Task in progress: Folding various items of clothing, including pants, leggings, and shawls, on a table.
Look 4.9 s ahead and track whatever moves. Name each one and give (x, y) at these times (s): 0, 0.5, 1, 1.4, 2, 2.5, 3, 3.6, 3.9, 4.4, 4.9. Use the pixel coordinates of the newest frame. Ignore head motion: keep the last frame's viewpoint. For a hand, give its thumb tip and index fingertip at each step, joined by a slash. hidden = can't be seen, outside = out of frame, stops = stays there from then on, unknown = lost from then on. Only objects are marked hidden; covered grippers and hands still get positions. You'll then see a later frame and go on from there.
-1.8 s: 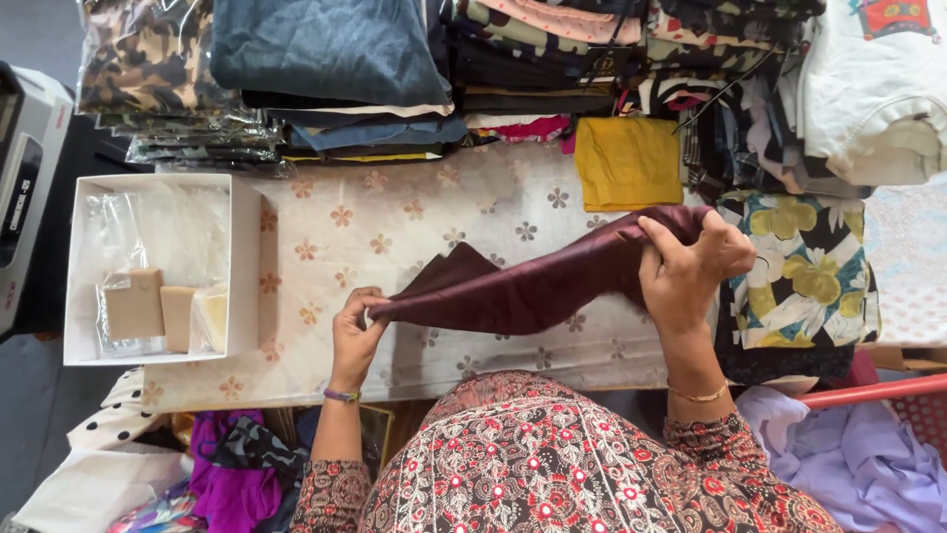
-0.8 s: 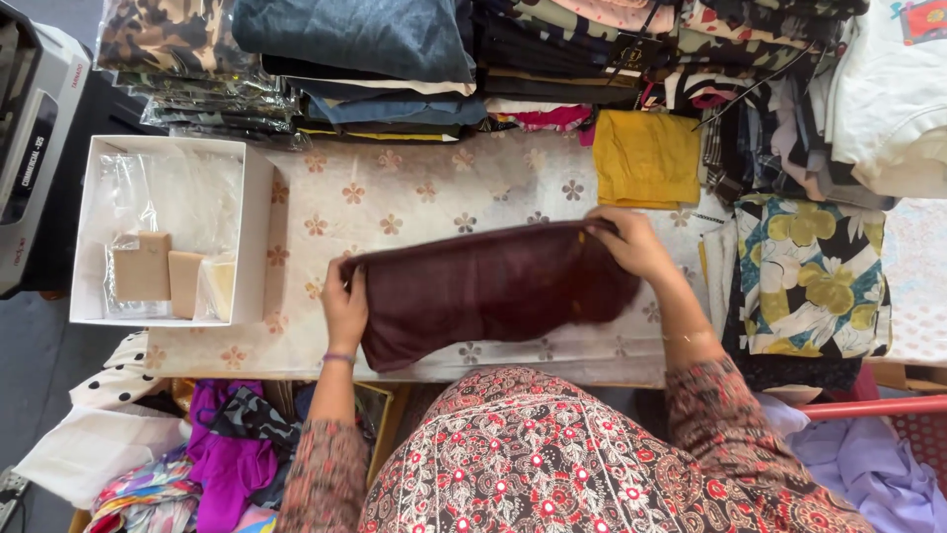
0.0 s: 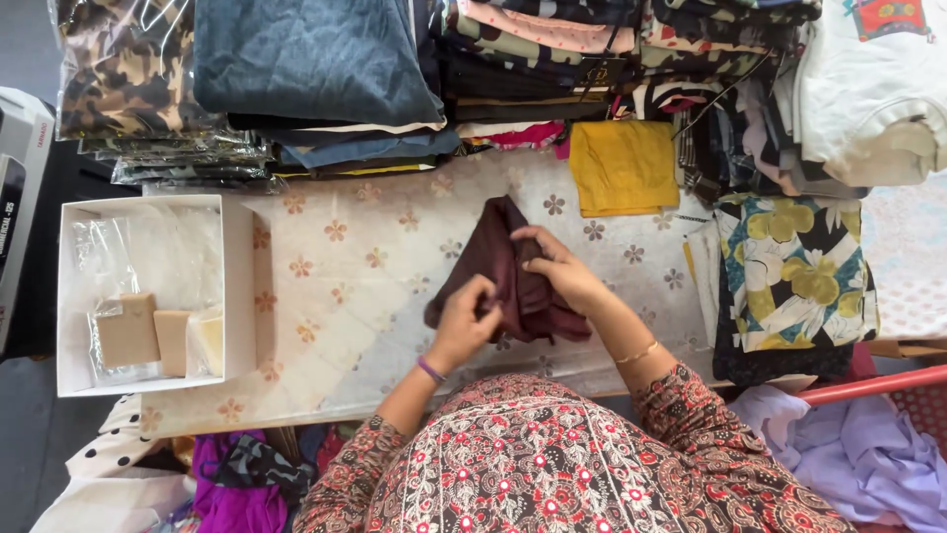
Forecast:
maroon garment: (503, 278) (528, 274) (532, 273) (520, 263) (478, 200) (499, 300) (498, 282) (499, 276) (490, 279) (491, 282) (504, 264)
left hand: (494, 303)/(486, 297) (501, 302)/(497, 296) (484, 254)/(463, 207) (469, 278)/(491, 252) (417, 221)/(426, 202) (448, 368)/(457, 349) (445, 292)/(441, 303) (450, 289)/(451, 300) (426, 281)/(445, 263) (456, 281)/(491, 273) (507, 296)/(510, 274)
right hand: (526, 265)/(514, 240) (521, 268)/(526, 282) (518, 330)/(529, 314) (541, 296)/(538, 285) (541, 208)/(528, 186) (542, 345)/(521, 317) (536, 272)/(540, 250) (499, 313)/(492, 267) (508, 290)/(507, 280) (497, 315)/(515, 309) (520, 274)/(528, 271)

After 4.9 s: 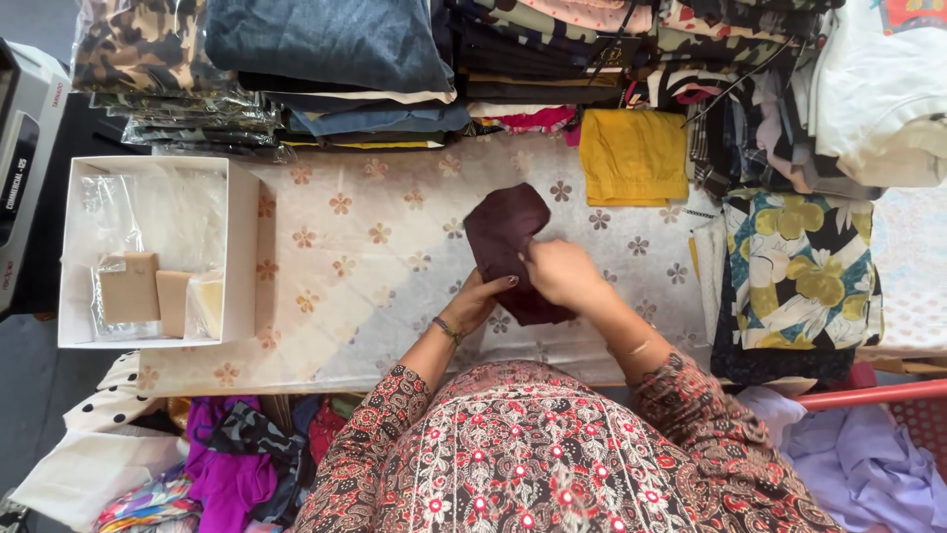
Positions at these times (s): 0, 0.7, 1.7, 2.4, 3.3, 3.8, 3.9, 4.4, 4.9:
maroon garment: (512, 249) (521, 238) (532, 249) (638, 239) (627, 204) (612, 203) (609, 203) (589, 202) (589, 202)
folded mustard yellow cloth: (633, 157) (633, 157) (633, 157) (633, 157) (633, 145) (629, 145) (615, 150) stops
left hand: (513, 281)/(517, 260) (499, 256)/(508, 232) (527, 266)/(521, 244) (590, 207)/(608, 175) (615, 189)/(625, 173) (582, 238)/(585, 192) (550, 256)/(552, 219) (409, 396)/(397, 362) (281, 421)/(279, 419)
right hand: (527, 259)/(535, 258) (558, 244)/(544, 227) (543, 244)/(578, 187) (651, 254)/(657, 240) (637, 192)/(632, 184) (590, 186)/(611, 155) (586, 186)/(610, 155) (556, 277)/(573, 244) (561, 300)/(566, 276)

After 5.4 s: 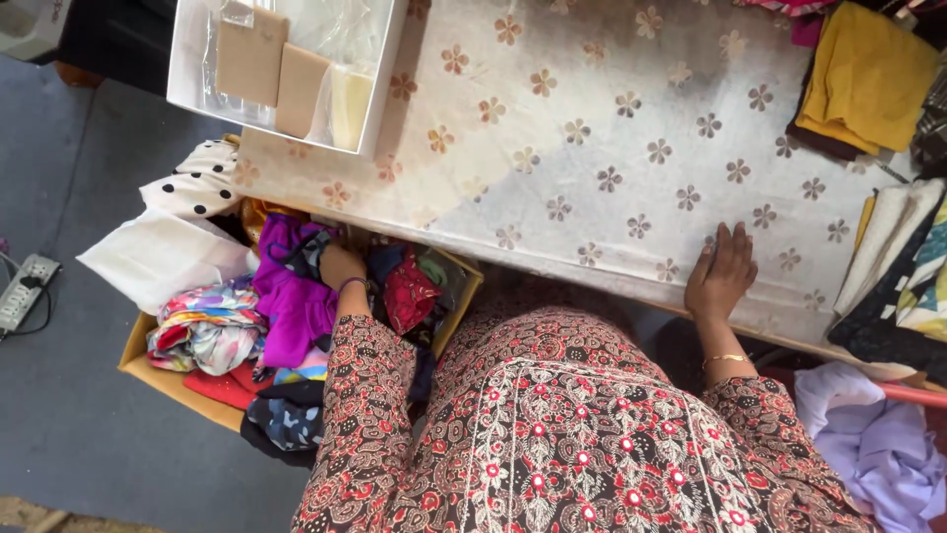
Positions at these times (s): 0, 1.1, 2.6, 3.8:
blue camouflage leggings: (311, 255) (486, 314) (565, 142) (626, 159)
left hand: (356, 242)/(342, 245) (452, 302)/(453, 289) (458, 177)/(405, 130) (568, 142)/(592, 116)
right hand: (708, 248)/(723, 224) (465, 357)/(438, 326) (728, 209)/(734, 194) (549, 272)/(541, 236)

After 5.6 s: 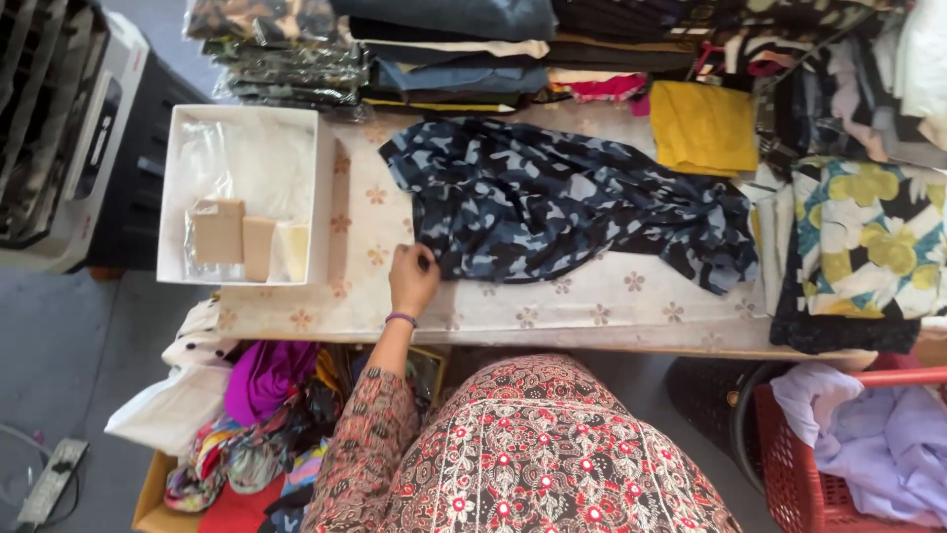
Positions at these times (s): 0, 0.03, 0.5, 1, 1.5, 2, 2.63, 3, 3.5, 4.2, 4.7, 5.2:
blue camouflage leggings: (547, 204) (547, 203) (536, 215) (542, 216) (520, 218) (518, 246) (498, 237) (487, 242) (400, 240) (510, 200) (507, 218) (507, 218)
left hand: (431, 263)/(428, 259) (427, 273)/(425, 269) (393, 234)/(374, 222) (387, 142)/(349, 125) (358, 134)/(350, 121) (350, 294)/(346, 279) (339, 241)/(319, 216) (297, 237)/(289, 226) (145, 227)/(124, 207) (319, 225)/(318, 214) (459, 273)/(462, 241) (464, 266)/(465, 237)

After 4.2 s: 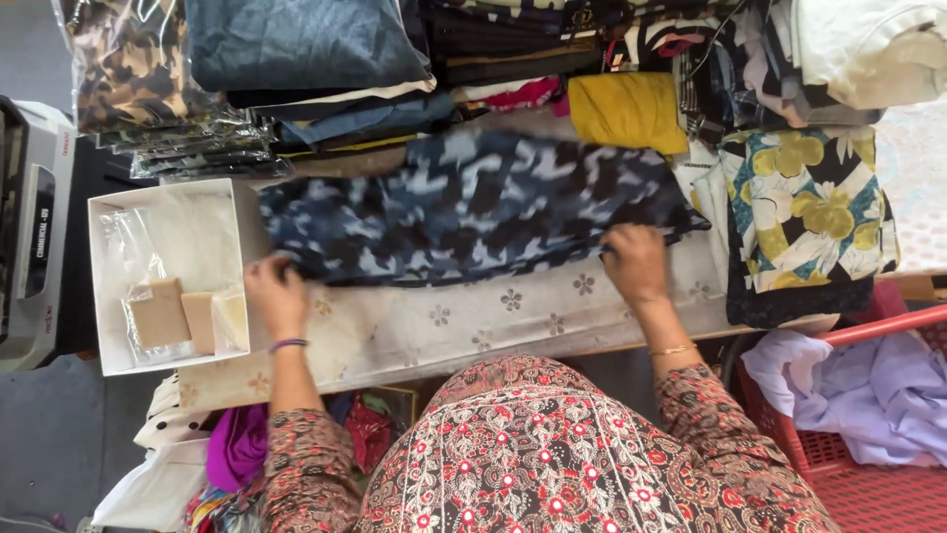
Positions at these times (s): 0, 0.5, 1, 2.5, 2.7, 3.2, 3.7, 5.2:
blue camouflage leggings: (476, 210) (479, 227) (479, 227) (479, 227) (479, 227) (471, 235) (469, 236) (561, 230)
left hand: (287, 271)/(284, 260) (434, 291)/(431, 260) (438, 284)/(433, 255) (357, 290)/(339, 277) (354, 292)/(335, 277) (350, 294)/(331, 279) (351, 294)/(333, 281) (324, 261)/(294, 267)
right hand: (608, 252)/(606, 244) (917, 200)/outside outside (629, 277)/(646, 254) (655, 259)/(679, 253) (673, 227)/(684, 232) (649, 232)/(661, 230) (858, 170)/(864, 179)

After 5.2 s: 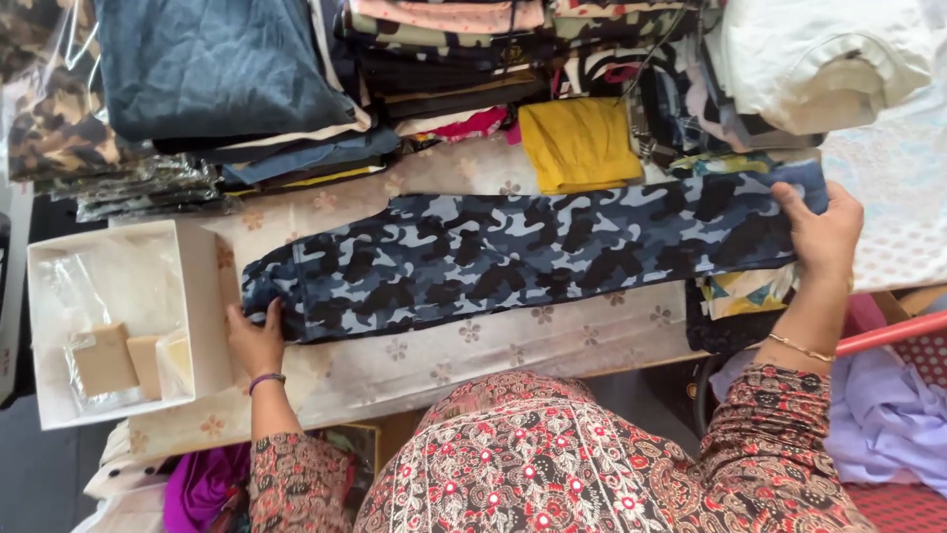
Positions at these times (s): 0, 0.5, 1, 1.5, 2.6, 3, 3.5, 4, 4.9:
blue camouflage leggings: (518, 252) (521, 267) (423, 283) (428, 281) (426, 277) (424, 283) (426, 293) (426, 293) (430, 285)
left hand: (282, 295)/(252, 303) (283, 332)/(232, 311) (373, 294)/(395, 289) (378, 301)/(359, 281) (392, 307)/(387, 295) (367, 312)/(336, 290) (407, 299)/(386, 270) (407, 300)/(389, 267) (381, 303)/(337, 292)
right hand: (787, 184)/(794, 192) (791, 181)/(790, 182) (451, 301)/(444, 276) (552, 283)/(578, 244) (430, 358)/(411, 317) (463, 317)/(460, 292) (433, 286)/(426, 253) (408, 300)/(400, 266) (499, 284)/(504, 259)

